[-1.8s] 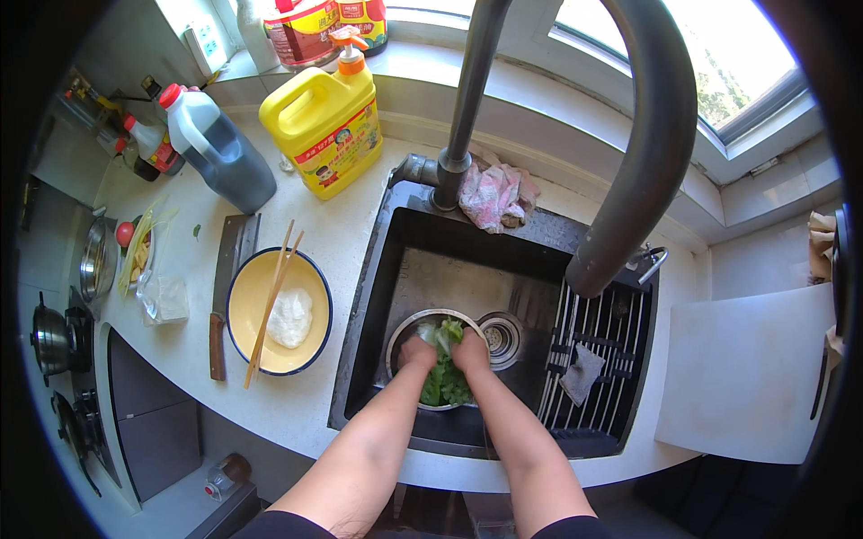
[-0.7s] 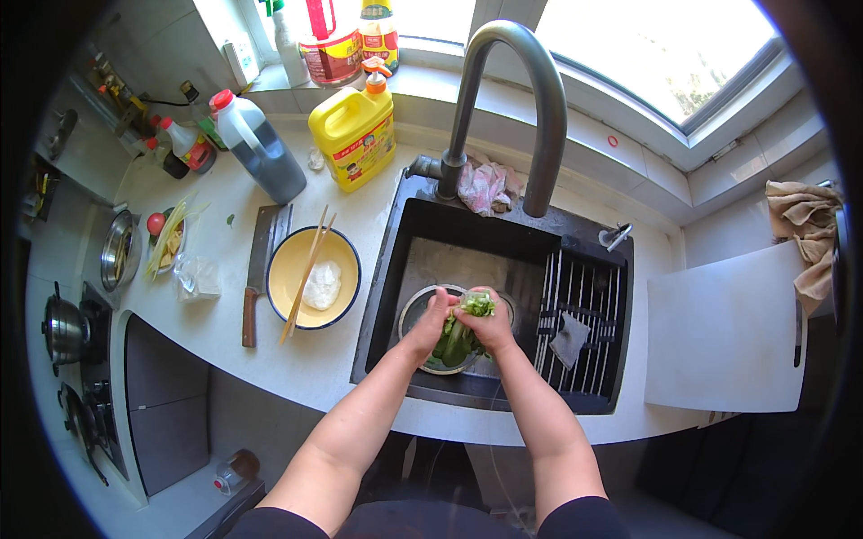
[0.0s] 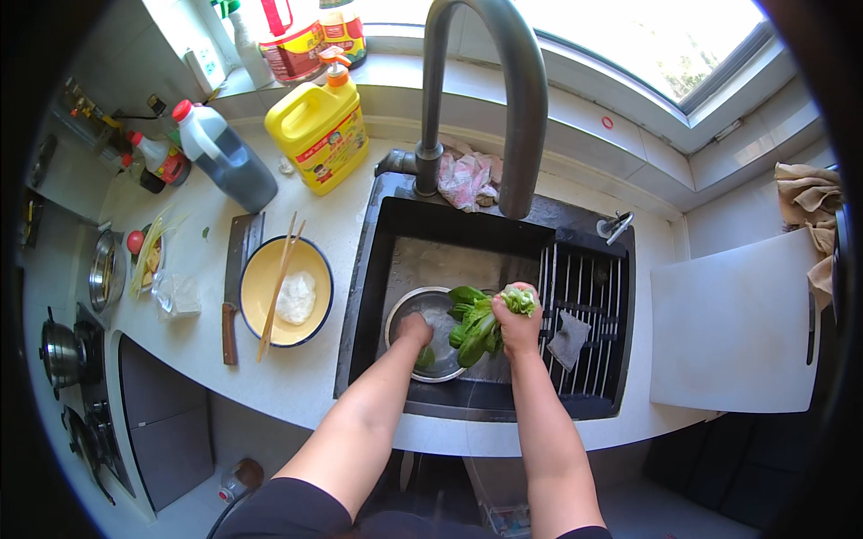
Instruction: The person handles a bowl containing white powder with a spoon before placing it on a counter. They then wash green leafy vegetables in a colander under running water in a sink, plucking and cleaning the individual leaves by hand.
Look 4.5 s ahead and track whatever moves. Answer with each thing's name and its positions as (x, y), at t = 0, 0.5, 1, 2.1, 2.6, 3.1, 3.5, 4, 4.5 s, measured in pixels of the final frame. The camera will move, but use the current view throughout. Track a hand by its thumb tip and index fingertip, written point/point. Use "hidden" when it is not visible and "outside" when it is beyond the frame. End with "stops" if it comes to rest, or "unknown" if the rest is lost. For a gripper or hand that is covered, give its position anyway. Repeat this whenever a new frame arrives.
bunch of green leafy vegetables: (481, 321) (460, 327) (455, 321) (537, 257) (493, 279) (455, 313) (443, 305) stops
round stainless steel basin: (433, 334) (433, 334) (433, 334) (471, 328) (460, 303) (446, 311) (440, 307) (444, 308) (431, 307)
left hand: (431, 327)/(423, 323) (449, 296)/(454, 286) (424, 304)/(427, 290) (434, 344)/(442, 355) (422, 326)/(413, 320) (406, 338)/(401, 327) (415, 336)/(412, 322) (424, 325)/(404, 321) (369, 148)/(368, 150)
right hand: (494, 300)/(509, 288) (458, 301)/(472, 284) (471, 292)/(485, 282) (554, 244)/(576, 231) (505, 241)/(519, 226) (453, 287)/(477, 270) (454, 312)/(471, 293) (467, 316)/(477, 301) (486, 265)/(478, 267)

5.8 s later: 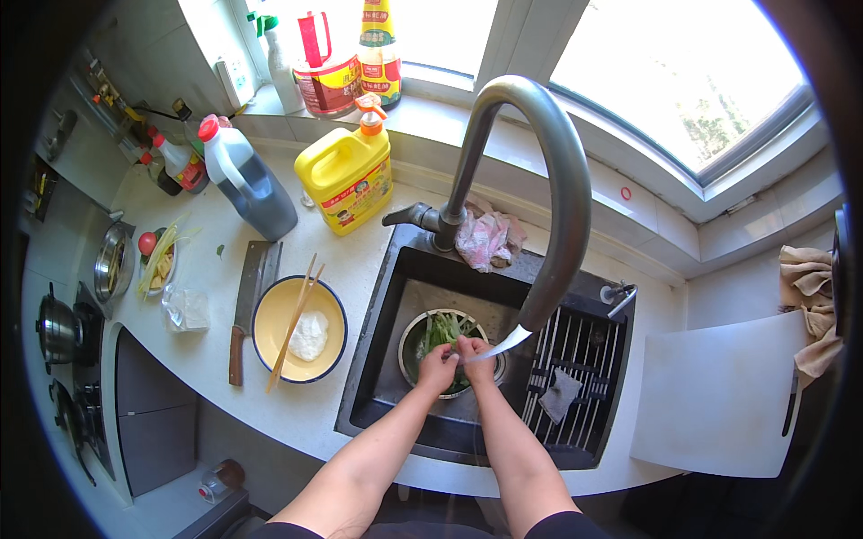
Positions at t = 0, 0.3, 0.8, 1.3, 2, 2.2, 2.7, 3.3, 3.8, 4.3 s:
bunch of green leafy vegetables: (446, 338) (449, 351) (438, 356) (434, 357) stops
single green leaf with stem: hidden hidden hidden hidden hidden hidden (463, 344) (462, 368) stops
left hand: (455, 356)/(447, 345) (447, 352)/(434, 340) (420, 356)/(414, 352) (420, 360)/(413, 347) (417, 357)/(400, 351) (411, 356)/(392, 351) (425, 357)/(406, 349) (452, 346)/(458, 351) (459, 346)/(463, 352) (457, 352)/(451, 355)
right hand: (460, 338)/(460, 345) (469, 327)/(465, 327) (449, 364)/(453, 357) (448, 359)/(454, 355) (478, 338)/(490, 336) (473, 340)/(483, 337) (459, 353)/(461, 358) (470, 372)/(468, 370) (458, 363)/(462, 364) (460, 358)/(460, 363)

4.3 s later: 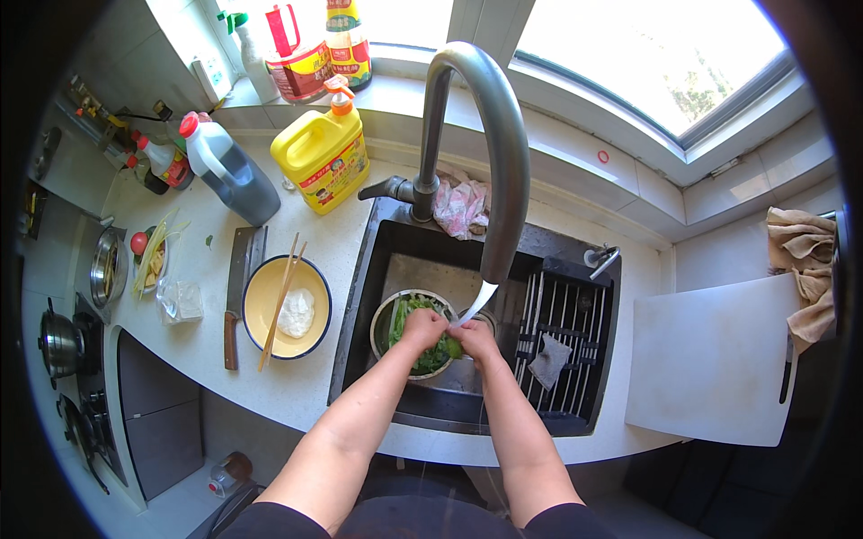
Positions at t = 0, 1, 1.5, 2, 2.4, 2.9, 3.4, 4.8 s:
left hand: (445, 322)/(439, 325) (443, 326)/(436, 324) (443, 324)/(439, 319) (436, 322)/(433, 319) (421, 331)/(410, 325) (408, 328)/(385, 319) (421, 329)/(423, 327) (453, 331)/(452, 327)
right hand: (448, 327)/(448, 333) (449, 333)/(448, 336) (448, 333)/(450, 337) (447, 332)/(446, 335) (445, 329)/(444, 329) (445, 336)/(448, 330) (447, 346)/(453, 334) (481, 299)/(478, 303)

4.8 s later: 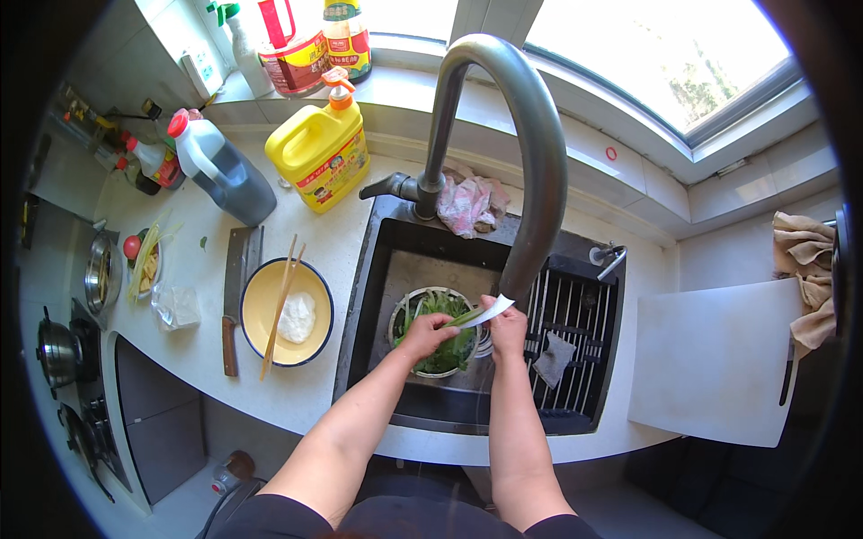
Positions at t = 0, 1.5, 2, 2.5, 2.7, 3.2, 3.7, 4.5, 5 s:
left hand: (456, 330)/(456, 326) (416, 336)/(407, 320) (415, 328)/(410, 321) (438, 331)/(434, 327) (448, 327)/(445, 321) (439, 318)/(439, 322) (444, 320)/(442, 326) (452, 318)/(450, 313) (444, 314)/(441, 310)
right hand: (486, 299)/(482, 302) (466, 321)/(468, 317) (443, 328)/(452, 321) (455, 320)/(456, 319) (455, 320)/(457, 319) (451, 318)/(450, 322) (447, 323)/(450, 325) (450, 310)/(445, 310) (463, 309)/(461, 308)

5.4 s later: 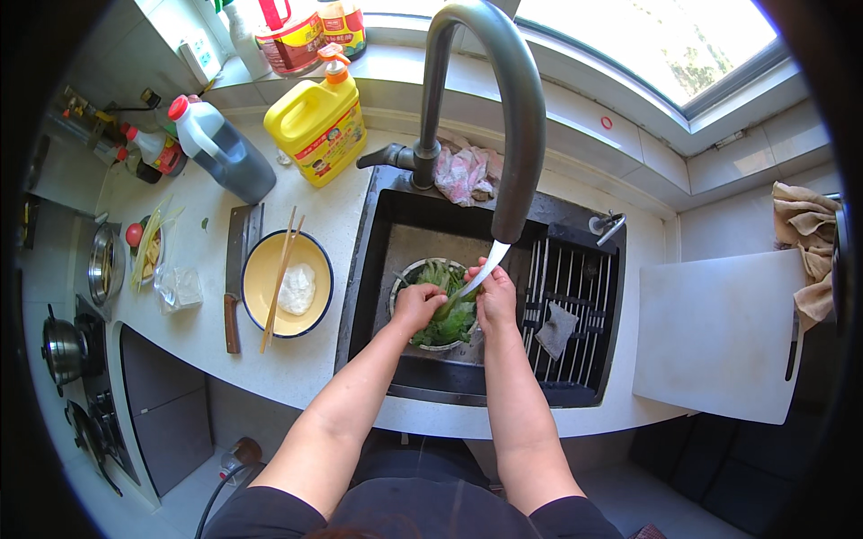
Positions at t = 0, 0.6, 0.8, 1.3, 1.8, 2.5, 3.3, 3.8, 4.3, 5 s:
left hand: (443, 297)/(441, 294) (453, 325)/(452, 314) (436, 314)/(422, 289) (437, 304)/(431, 282) (445, 312)/(434, 297) (437, 309)/(441, 311) (443, 315)/(447, 314) (443, 307)/(445, 311) (442, 313)/(444, 307) (456, 322)/(451, 317)
right hand: (482, 267)/(481, 260) (485, 271)/(485, 255) (493, 271)/(491, 252) (467, 273)/(465, 266) (454, 281)/(456, 276) (447, 301)/(449, 300) (450, 305)/(451, 308) (452, 306)/(454, 303) (452, 310)/(453, 299) (465, 283)/(455, 286)

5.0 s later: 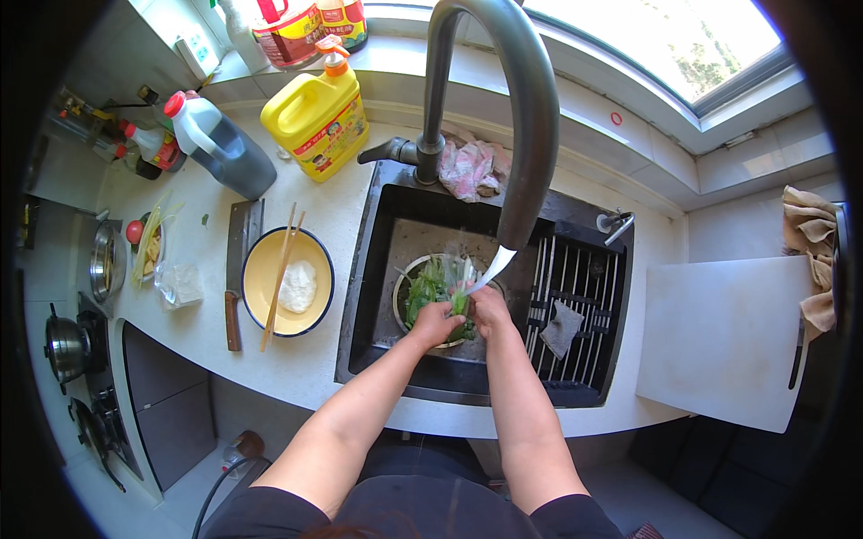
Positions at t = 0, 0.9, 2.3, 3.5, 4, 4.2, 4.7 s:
left hand: (460, 320)/(455, 314) (438, 301)/(433, 293) (395, 187)/(366, 163) (422, 292)/(415, 288) (433, 306)/(409, 283) (430, 306)/(404, 281) (386, 159)/(379, 144)
right hand: (469, 280)/(459, 283) (434, 293)/(451, 283) (458, 292)/(466, 285) (444, 309)/(458, 285) (498, 292)/(507, 290) (498, 282)/(502, 281) (475, 251)/(481, 244)

